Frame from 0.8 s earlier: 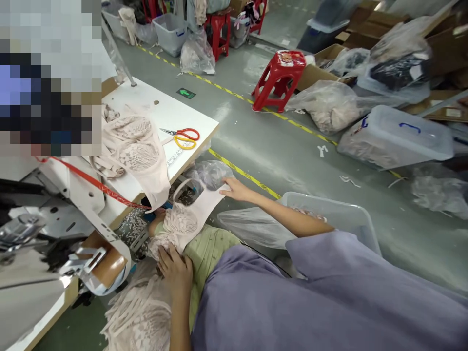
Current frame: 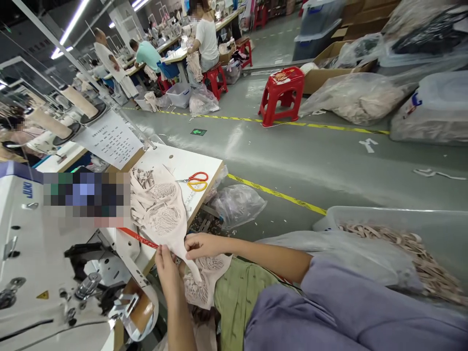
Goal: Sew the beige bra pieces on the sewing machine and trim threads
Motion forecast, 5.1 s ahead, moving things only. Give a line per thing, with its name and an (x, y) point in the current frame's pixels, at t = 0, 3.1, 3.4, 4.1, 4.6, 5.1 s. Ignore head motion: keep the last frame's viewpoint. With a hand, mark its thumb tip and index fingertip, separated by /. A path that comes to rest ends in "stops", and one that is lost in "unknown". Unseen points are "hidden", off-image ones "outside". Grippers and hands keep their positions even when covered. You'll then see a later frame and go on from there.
beige lace bra: (162, 212) (357, 250) (355, 292) (233, 308) (209, 325) (202, 338)
beige bra strap: hidden hidden hidden (232, 265) (197, 284) (188, 291)
large translucent plastic bag: (344, 253) outside (458, 268) (246, 260) stops
left hand: (169, 251)/(169, 239) (408, 278)/(400, 293) (377, 253)/(373, 269) (214, 300)/(207, 285) (195, 327)/(205, 343) (177, 316)/(193, 332)

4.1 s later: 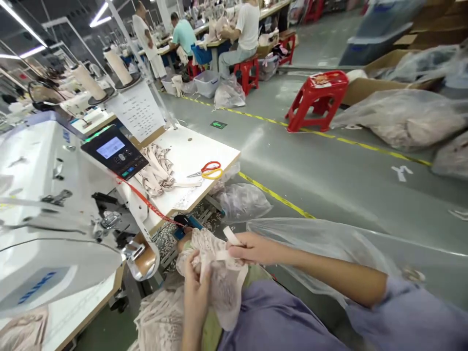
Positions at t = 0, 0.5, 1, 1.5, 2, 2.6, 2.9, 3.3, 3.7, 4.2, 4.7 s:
beige lace bra: (222, 278) (191, 286) (181, 293) (157, 279) (159, 286) (160, 305) (167, 306) (169, 298) (172, 296) stops
beige bra strap: (231, 239) (196, 247) (186, 252) (159, 227) (152, 227) (169, 238) (167, 243) (172, 248) stops
left hand: (207, 265)/(203, 254) (188, 279)/(193, 295) (173, 268)/(184, 284) (142, 278)/(144, 267) (143, 283)/(145, 266) (148, 287)/(147, 280) (155, 289)/(153, 279) (154, 280)/(159, 291) (157, 288)/(161, 293) (158, 286)/(162, 291) (161, 284)/(165, 286)
right hand: (230, 250)/(237, 257) (192, 256)/(200, 262) (177, 274)/(177, 277) (148, 241)/(154, 241) (140, 244)/(147, 242) (157, 260)/(155, 260) (155, 273)/(156, 273) (162, 279)/(162, 280) stops

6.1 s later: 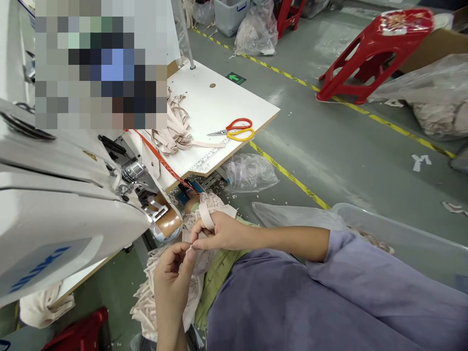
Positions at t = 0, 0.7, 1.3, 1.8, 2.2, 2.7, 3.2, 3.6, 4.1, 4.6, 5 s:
beige lace bra: (200, 263) (204, 259) (188, 265) (192, 264) (208, 262) (204, 258) (205, 262) (209, 262) (210, 261) (208, 254) (206, 254)
beige bra strap: (205, 215) (205, 210) (197, 186) (184, 184) (206, 176) (227, 174) (198, 193) (201, 201) (205, 205) stops
left hand: (191, 251)/(190, 249) (193, 250)/(194, 244) (163, 242)/(167, 231) (162, 241)/(168, 231) (186, 251)/(189, 239) (172, 240)/(174, 232) (178, 246)/(177, 237) (185, 250)/(180, 237) (192, 243)/(191, 242) (191, 246)/(194, 244) (191, 245)/(191, 241)
right hand: (194, 248)/(194, 245) (194, 244)/(193, 239) (181, 201)/(179, 199) (172, 207)/(175, 196) (190, 191)/(193, 185) (212, 187)/(215, 184) (186, 216)/(180, 216) (192, 229)/(188, 229) (198, 234)/(201, 236) (196, 235)/(199, 237) (197, 241)/(196, 238)

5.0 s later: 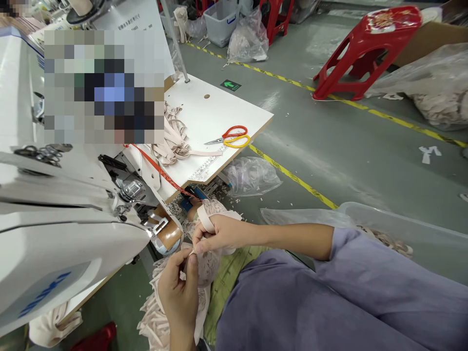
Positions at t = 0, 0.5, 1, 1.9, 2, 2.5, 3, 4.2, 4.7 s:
beige lace bra: (207, 266) (207, 265) (211, 264) (212, 267) (212, 267) (211, 269) (209, 264) (199, 276) (203, 271)
beige bra strap: (205, 218) (207, 217) (205, 219) (209, 221) (210, 222) (209, 225) (210, 221) (216, 240) (190, 199)
left hand: (193, 258)/(192, 253) (195, 257)/(194, 254) (196, 258)/(196, 255) (193, 251)/(195, 254) (196, 253)/(196, 253) (194, 254)/(197, 262) (200, 263)/(202, 259) (170, 255)/(174, 246) (168, 260)/(171, 248)
right hand: (197, 254)/(197, 250) (197, 254)/(199, 249) (200, 254)/(202, 250) (199, 254)/(202, 251) (200, 254)/(203, 251) (204, 260)/(206, 257) (202, 253)/(205, 251) (192, 228)/(201, 229) (178, 214)/(178, 216)

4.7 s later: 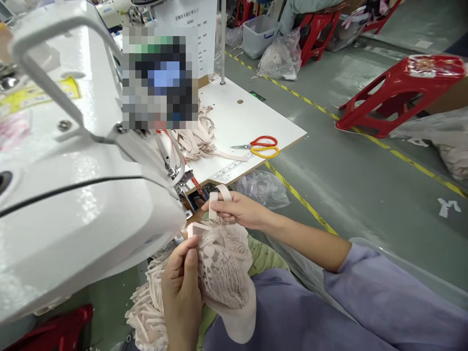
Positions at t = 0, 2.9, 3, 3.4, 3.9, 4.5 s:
beige lace bra: (225, 271) (209, 257) (209, 257) (210, 259) (204, 257) (209, 262)
beige bra strap: (223, 194) hidden hidden hidden (188, 184) (188, 183)
right hand: (210, 206)/(204, 209) (184, 205)/(184, 203) (184, 204)/(183, 202) (185, 204)/(183, 202) (178, 204)/(178, 202) (182, 202)/(181, 200)

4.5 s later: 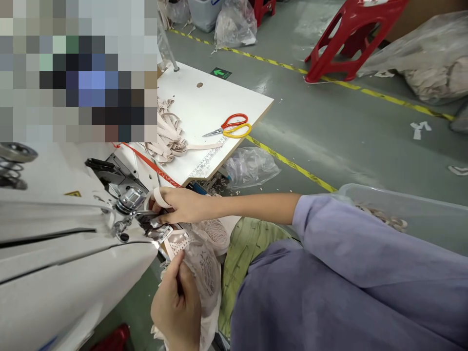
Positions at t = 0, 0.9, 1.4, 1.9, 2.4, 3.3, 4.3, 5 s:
beige lace bra: (203, 273) (196, 273) (192, 253) (194, 248) (193, 246) (195, 261) (195, 262) (229, 243)
beige bra strap: (159, 199) (164, 195) hidden hidden hidden (155, 198) (156, 195) (235, 195)
left hand: (180, 267)/(179, 253) (177, 268)/(176, 252) (194, 257)/(176, 247) (197, 253)/(178, 240) (197, 253)/(179, 238) (161, 258)/(163, 260) (169, 251)/(162, 254) (220, 274)/(222, 284)
right hand: (158, 221)/(157, 219) (163, 220)/(166, 221) (158, 220)/(161, 218) (159, 216)/(156, 214) (160, 216)/(155, 215) (154, 219)/(151, 217) (159, 215)/(157, 213) (224, 175)/(226, 180)

